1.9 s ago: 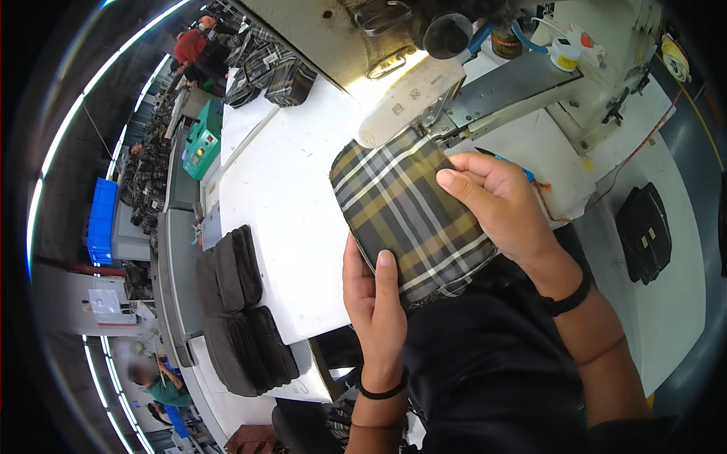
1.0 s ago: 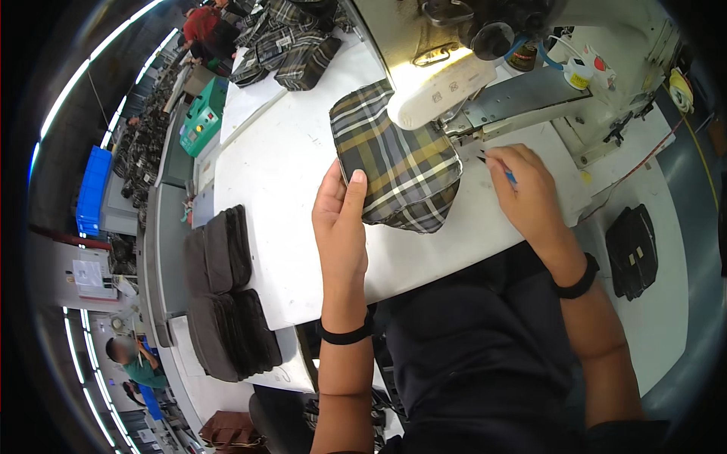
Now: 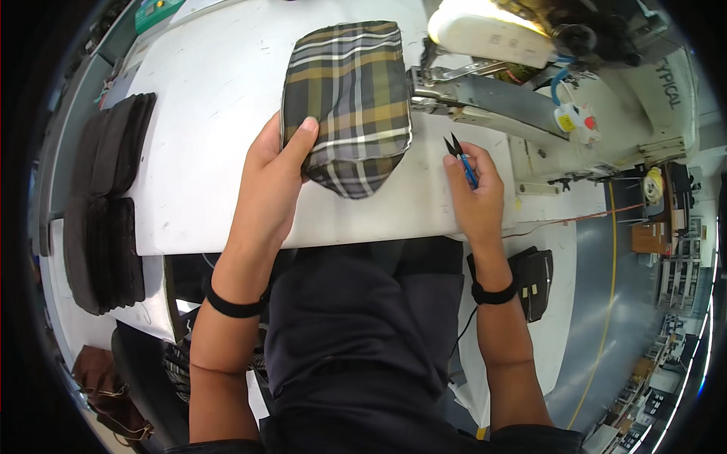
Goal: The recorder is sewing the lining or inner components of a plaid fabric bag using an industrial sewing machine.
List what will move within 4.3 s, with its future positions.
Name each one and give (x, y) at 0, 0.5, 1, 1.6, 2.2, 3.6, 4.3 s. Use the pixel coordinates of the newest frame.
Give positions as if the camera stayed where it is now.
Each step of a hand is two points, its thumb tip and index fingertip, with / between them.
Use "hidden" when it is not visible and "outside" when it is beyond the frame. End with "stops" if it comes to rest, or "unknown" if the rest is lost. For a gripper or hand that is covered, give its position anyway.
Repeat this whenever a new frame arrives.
plaid bag body with black zippered interior: (346, 107) (268, 147) (281, 147) (277, 153) (317, 159) (318, 173) (318, 173)
blue thread snips: (465, 165) (359, 154) (343, 151) (460, 169) (474, 162) stops
left hand: (313, 116)/(323, 107) (236, 179)/(242, 156) (244, 181)/(252, 158) (247, 176)/(261, 165) (273, 227)/(275, 207) (219, 136)/(232, 115) (87, 226)/(75, 216)
right hand: (446, 159)/(455, 149) (345, 163)/(349, 151) (338, 159)/(336, 154) (455, 170)/(461, 152) (466, 161)/(475, 144) (368, 261)/(365, 246) (434, 277)/(443, 287)

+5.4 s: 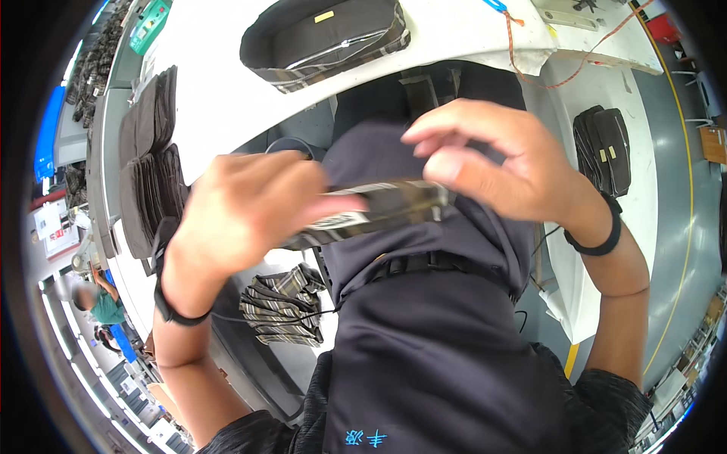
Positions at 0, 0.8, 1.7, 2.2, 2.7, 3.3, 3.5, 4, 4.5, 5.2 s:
plaid bag body with black zippered interior: (325, 40) (325, 40) (325, 40) (344, 135) (338, 129) (340, 130) (314, 125) (244, 23) outside outside
plaid lining panel with white label: (369, 212) (360, 172) (316, 59) (326, 76) (325, 69) (331, 71) (326, 62) outside outside outside
left hand: (346, 211)/(300, 199) (314, 141)/(321, 129) (284, 24)/(290, 33) (295, 46)/(296, 44) (300, 42)/(284, 41) (304, 36)/(307, 38) (304, 24)/(308, 25) outside outside outside
right hand: (425, 175)/(423, 147) (395, 117)/(389, 131) (331, 12)/(336, 6) (346, 25)/(358, 20) (346, 26)/(357, 23) (351, 23)/(370, 35) (355, 14)/(379, 32) outside outside outside

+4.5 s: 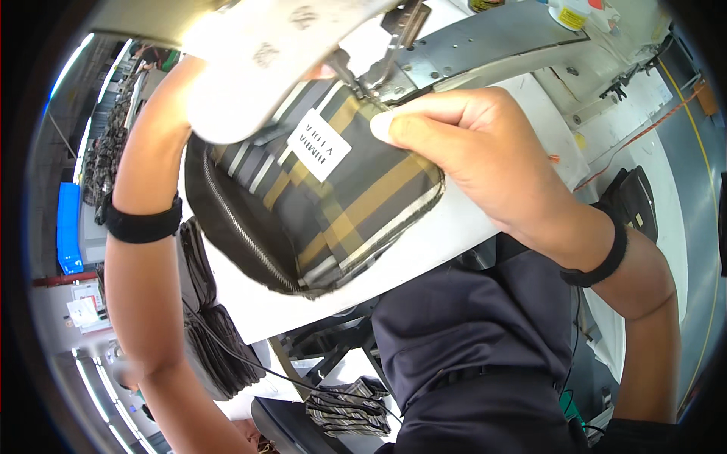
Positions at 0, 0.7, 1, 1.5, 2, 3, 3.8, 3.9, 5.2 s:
plaid bag body with black zippered interior: (241, 227) (358, 241) (351, 236) (383, 251) (417, 277) (380, 179) (386, 188) (389, 188) (442, 256)
plaid lining panel with white label: (329, 176) (326, 98) (314, 99) (299, 100) (317, 137) (321, 100) (312, 90) (314, 89) (336, 135)
left hand: (321, 86)/(322, 60) (354, 153)/(346, 135) (338, 143)/(344, 136) (356, 152)/(365, 128) (355, 192)/(379, 165) (326, 152)/(352, 121) (342, 137)/(358, 113) (345, 136)/(359, 111) (364, 170)/(355, 143)
right hand: (387, 133)/(378, 137) (381, 99)/(363, 130) (352, 129)/(361, 130) (401, 157)/(389, 120) (408, 210)/(385, 168) (374, 162)/(358, 126) (395, 172)/(373, 128) (397, 169)/(374, 126) (410, 190)/(398, 149)

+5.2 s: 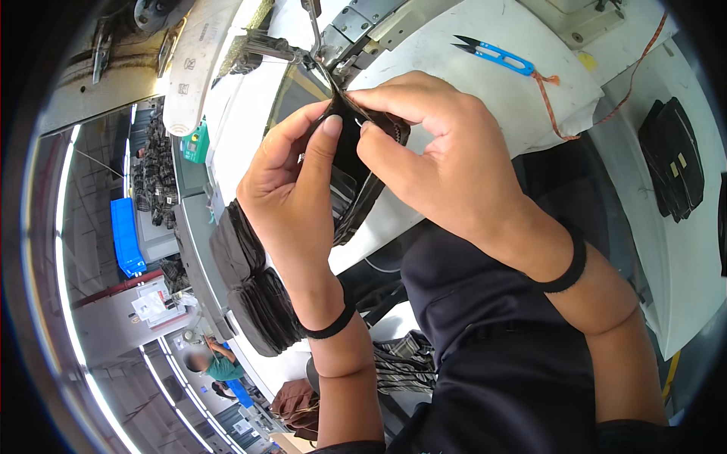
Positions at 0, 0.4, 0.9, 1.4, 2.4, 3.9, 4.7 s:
plaid bag body with black zippered interior: (358, 182) (371, 170) (375, 157) (372, 147) (329, 160) (313, 156) (309, 164)
plaid lining panel with white label: (298, 102) (288, 111) (276, 132) (276, 153) (293, 88) hidden (280, 72)
left hand: (332, 124)/(320, 103) (348, 123)/(336, 116) (344, 131)/(338, 116) (354, 141)/(344, 111) (302, 94)/(295, 87) (266, 101)/(275, 83) (267, 112)/(300, 79)
right hand: (373, 132)/(358, 99) (379, 133)/(362, 100) (374, 139)/(363, 112) (379, 135)/(368, 108) (342, 118)/(332, 96) (326, 90)/(348, 101) (357, 126)/(338, 104)

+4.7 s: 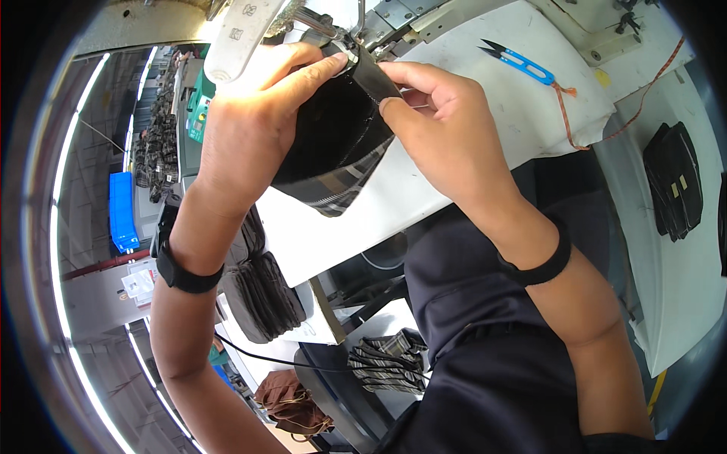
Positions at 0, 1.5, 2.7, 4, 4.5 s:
plaid bag body with black zippered interior: (335, 142) (376, 173) (442, 174) (375, 102) (345, 100)
plaid lining panel with white label: (318, 48) (317, 65) (329, 132) (302, 61) (312, 65)
left hand: (299, 85)/(338, 57) (335, 138)/(358, 74) (419, 194)/(420, 159) (359, 76)/(357, 63) (323, 81)/(304, 62)
right hand: (387, 111)/(369, 88) (386, 95)/(369, 72) (445, 182)/(423, 139) (375, 87)/(366, 74) (356, 92)/(359, 79)

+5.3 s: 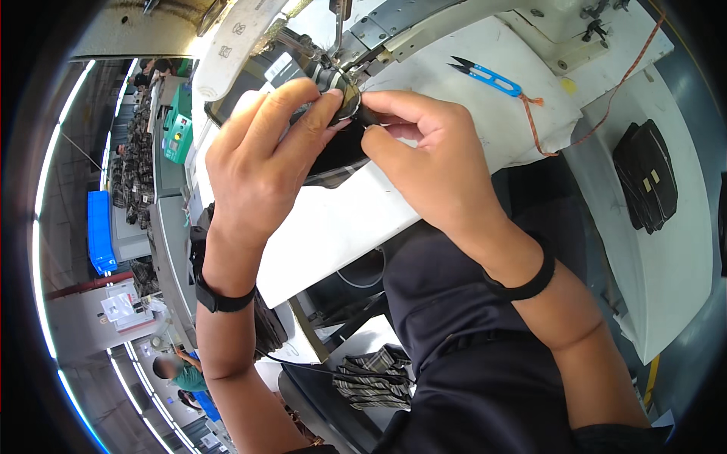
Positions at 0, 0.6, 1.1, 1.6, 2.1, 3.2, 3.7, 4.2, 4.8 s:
plaid bag body with black zippered interior: (338, 153) (340, 144) (337, 133) (330, 126) (324, 133) (327, 142) (335, 134) (320, 148) (320, 149)
plaid lining panel with white label: (284, 77) (284, 71) (298, 69) (292, 73) (289, 67) (293, 64) (282, 85) (293, 81) (288, 82)
left hand: (312, 125)/(333, 95) (316, 126)/(335, 92) (324, 109)/(333, 84) (309, 111)/(317, 81) (313, 107)/(324, 81) (314, 97)/(320, 76) (316, 112)/(319, 86) (313, 105)/(315, 88) (307, 105)/(311, 90)
right hand: (368, 136)/(356, 104) (368, 132)/(350, 103) (364, 106)/(350, 86) (347, 122)/(349, 96) (338, 107)/(345, 101) (343, 91)/(353, 86) (360, 124)/(360, 95) (356, 125)/(360, 129) (359, 125)/(341, 122)

